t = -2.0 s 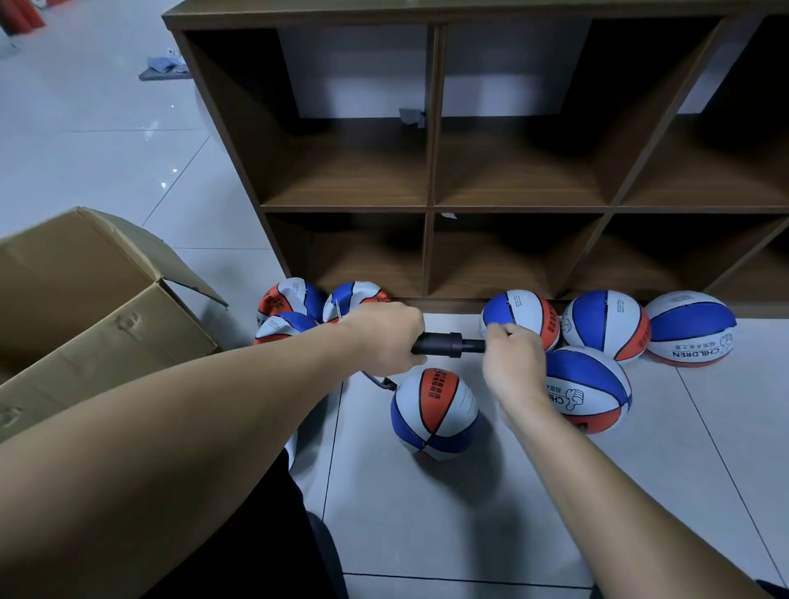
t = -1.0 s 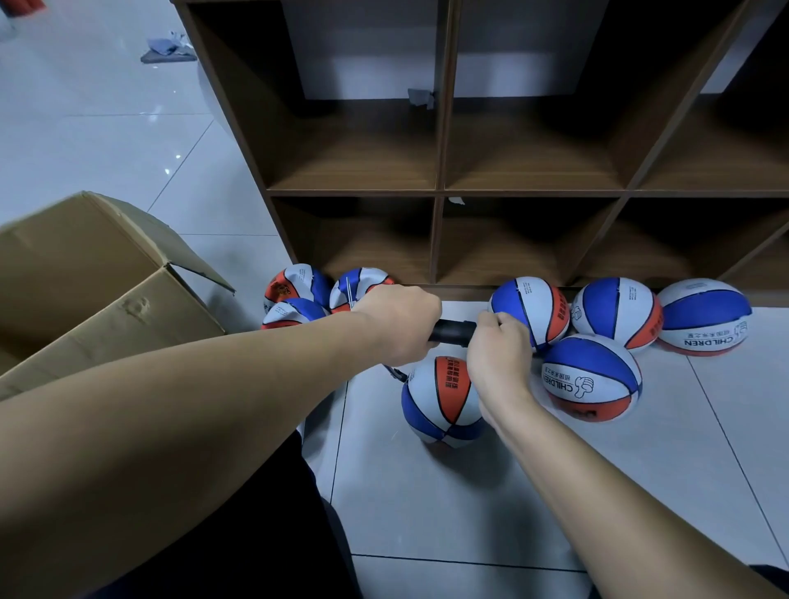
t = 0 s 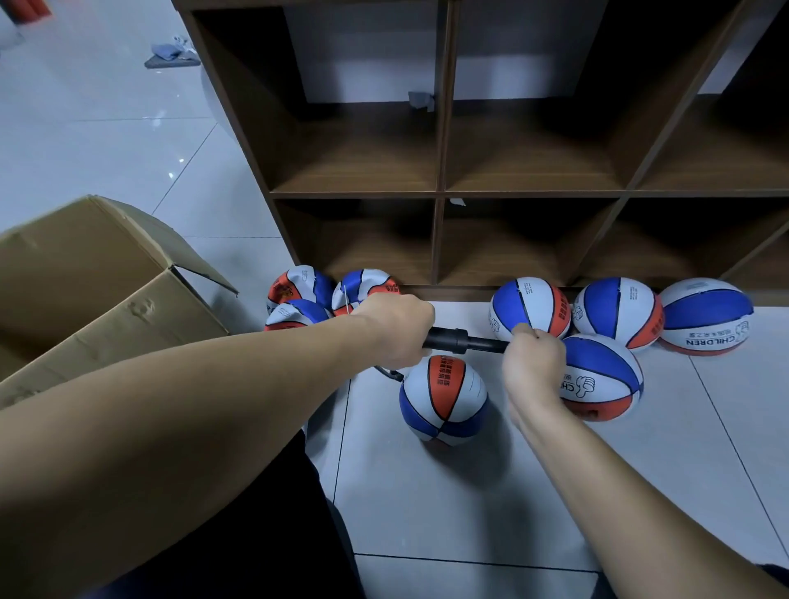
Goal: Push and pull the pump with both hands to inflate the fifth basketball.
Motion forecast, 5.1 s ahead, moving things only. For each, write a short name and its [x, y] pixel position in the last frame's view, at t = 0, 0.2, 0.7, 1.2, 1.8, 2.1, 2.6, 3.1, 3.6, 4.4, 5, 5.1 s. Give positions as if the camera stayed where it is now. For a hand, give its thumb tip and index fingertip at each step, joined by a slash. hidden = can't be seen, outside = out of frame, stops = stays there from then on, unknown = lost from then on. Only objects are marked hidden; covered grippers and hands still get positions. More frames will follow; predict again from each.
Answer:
black hand pump with hose: [441, 338] [443, 343] [449, 342] [421, 326] [447, 336] [449, 335] [427, 326] [437, 346] [441, 348] [432, 343] [443, 344] [445, 344]
left hand: [426, 340]/[414, 335] [422, 341]/[412, 338] [431, 345]/[420, 342] [405, 334]/[391, 333] [429, 336]/[415, 339] [432, 336]/[418, 338] [407, 329]/[397, 332] [421, 348]/[407, 346] stops
right hand: [521, 339]/[526, 352] [501, 335]/[496, 353] [489, 331]/[491, 348] [541, 329]/[547, 343] [500, 323]/[495, 345] [494, 322]/[491, 343] [538, 332]/[549, 344] [505, 335]/[497, 355] [482, 340]/[479, 356] [519, 341]/[517, 357] [484, 337]/[483, 352] [485, 336]/[485, 350]

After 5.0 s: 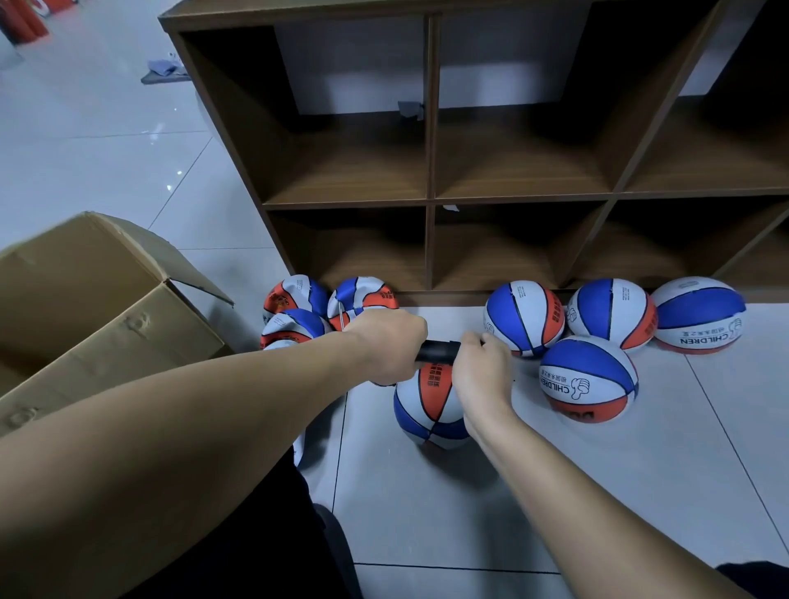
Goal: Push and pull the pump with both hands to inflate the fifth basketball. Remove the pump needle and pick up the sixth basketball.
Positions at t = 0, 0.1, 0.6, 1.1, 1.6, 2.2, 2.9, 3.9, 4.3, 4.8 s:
black hand pump with hose: [434, 351] [436, 351] [413, 341] [433, 345] [435, 337] [398, 324] [396, 365] [441, 361] [467, 318] [548, 309]
red, white and blue basketball: [436, 405] [436, 405] [436, 405] [436, 405] [436, 405] [431, 401] [440, 419] [448, 429] [474, 435] [694, 415]
left hand: [411, 351]/[400, 354] [413, 353]/[403, 355] [397, 349]/[383, 347] [419, 350]/[405, 347] [426, 345]/[408, 346] [388, 337]/[370, 337] [401, 388]/[374, 384] [432, 381]/[423, 378] [452, 343]/[435, 345] [543, 338]/[523, 340]
right hand: [474, 342]/[473, 358] [475, 341]/[475, 355] [523, 344]/[536, 354] [496, 336]/[492, 354] [469, 309]/[469, 337] [392, 396]/[407, 371] [409, 446]/[444, 376] [414, 450]/[452, 382] [447, 458]/[479, 380] [668, 417]/[696, 348]

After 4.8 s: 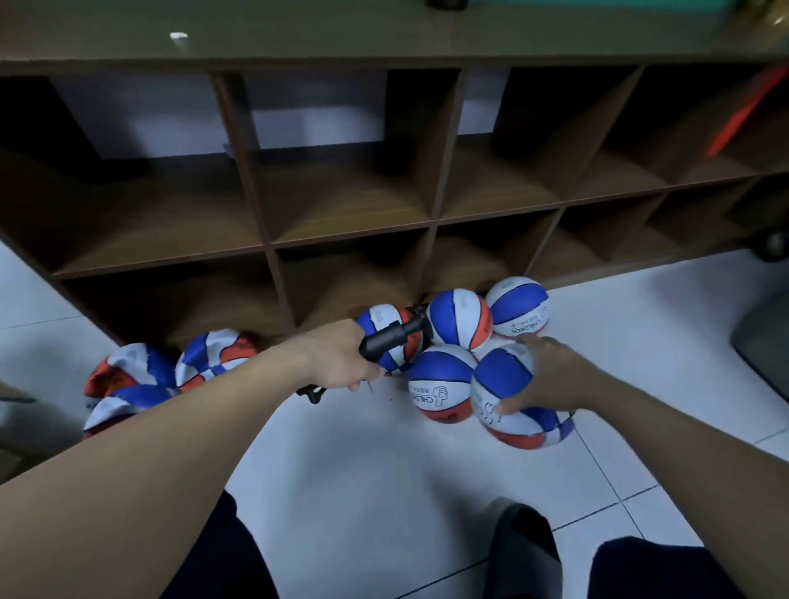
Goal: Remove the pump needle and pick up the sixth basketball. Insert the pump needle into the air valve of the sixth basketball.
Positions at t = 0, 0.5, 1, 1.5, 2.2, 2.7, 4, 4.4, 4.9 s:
black hand pump with hose: [381, 341] [376, 352] [375, 354] [238, 330] [101, 369] [126, 339] [251, 324] [243, 329] [268, 348]
red, white and blue basketball: [523, 395] [526, 379] [511, 366] [524, 366] stops
deflated red, white and blue basketball: [217, 363] [217, 363] [217, 363] [217, 363] [210, 368] [223, 380] [279, 413] [271, 419] [282, 423]
left hand: [382, 369]/[364, 376] [376, 375]/[363, 377] [375, 377]/[360, 377] [237, 357]/[216, 361] [89, 400]/[84, 403] [120, 366]/[115, 367] [260, 362]/[251, 358] [252, 367]/[246, 362] [258, 377]/[254, 374]
right hand: [490, 413]/[506, 345] [503, 386]/[534, 327] [502, 374]/[520, 331] [387, 345]/[393, 336] [205, 364]/[220, 319] [208, 393]/[229, 354] [283, 401]/[300, 383] [276, 406]/[292, 386] [277, 407]/[293, 387]

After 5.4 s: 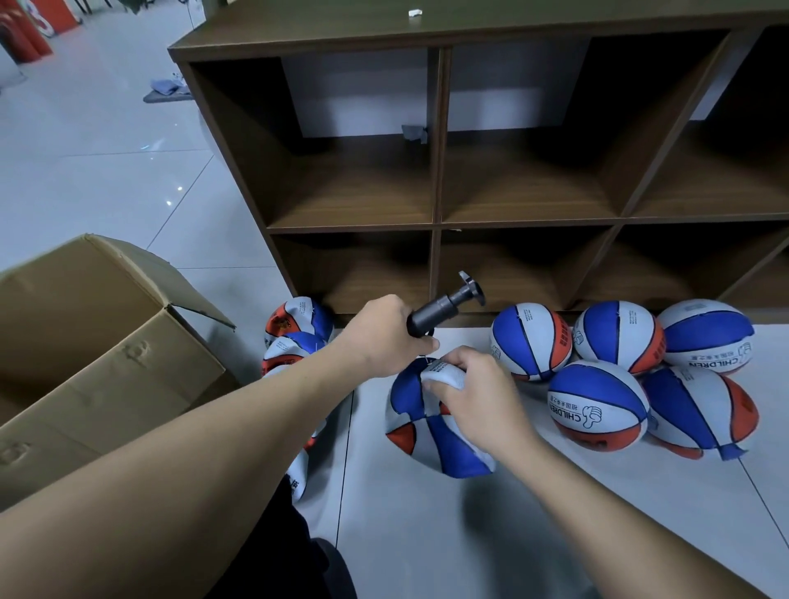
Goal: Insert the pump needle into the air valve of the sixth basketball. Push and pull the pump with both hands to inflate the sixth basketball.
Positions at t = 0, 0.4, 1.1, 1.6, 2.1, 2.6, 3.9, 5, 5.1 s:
black hand pump with hose: [430, 316] [435, 327] [412, 343] [429, 346] [432, 370] [420, 369] [422, 364] [438, 366] [428, 360]
deflated red, white and blue basketball: [440, 417] [448, 409] [468, 457] [444, 436] stops
left hand: [433, 344]/[413, 343] [437, 345]/[428, 351] [410, 367]/[390, 363] [427, 368]/[402, 362] [426, 390]/[403, 381] [406, 376]/[390, 376] [402, 369]/[391, 372] [414, 372]/[404, 376] [404, 368]/[395, 371]
right hand: [427, 377]/[438, 372] [445, 367]/[448, 364] [446, 442]/[467, 433] [485, 342]/[468, 360] [465, 343]/[465, 375] [514, 361]/[533, 372] [529, 364]/[542, 368] [501, 351]/[512, 368] [521, 350]/[536, 364]

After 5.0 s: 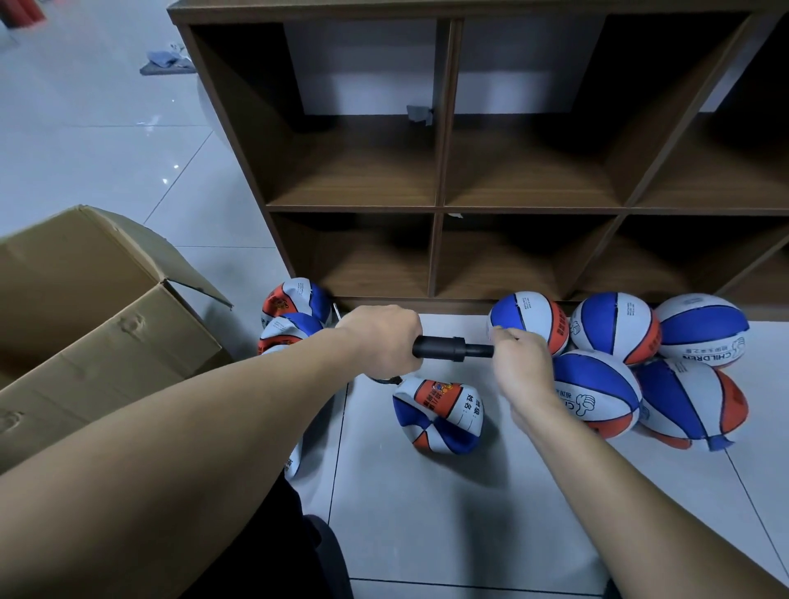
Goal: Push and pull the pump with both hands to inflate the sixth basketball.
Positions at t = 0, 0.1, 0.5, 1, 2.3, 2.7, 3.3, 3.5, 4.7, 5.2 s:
right hand: [500, 336]/[510, 352] [519, 335]/[534, 349] [511, 345]/[524, 358] [483, 331]/[481, 356] [496, 338]/[498, 358] [491, 328]/[495, 354] [526, 347]/[538, 355] [510, 340]/[515, 356] [539, 336]/[536, 344] [494, 329]/[490, 352]

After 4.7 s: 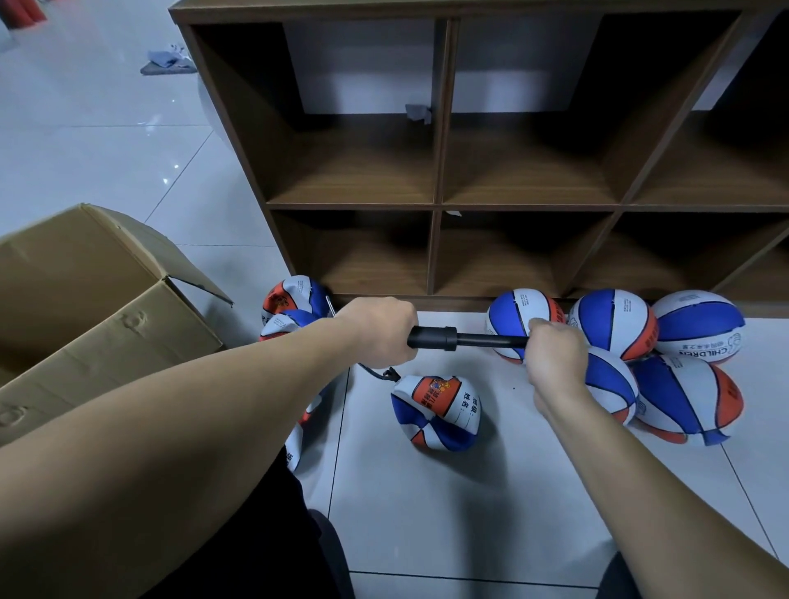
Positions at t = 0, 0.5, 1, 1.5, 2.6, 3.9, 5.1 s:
black hand pump with hose: [430, 337] [440, 345] [441, 341] [429, 339] [440, 348] [441, 350] [437, 342]
right hand: [535, 331]/[532, 338] [490, 323]/[487, 346] [484, 321]/[485, 345] [533, 341]/[544, 354] [484, 329]/[486, 353] [477, 333]/[481, 349] [489, 330]/[495, 343]

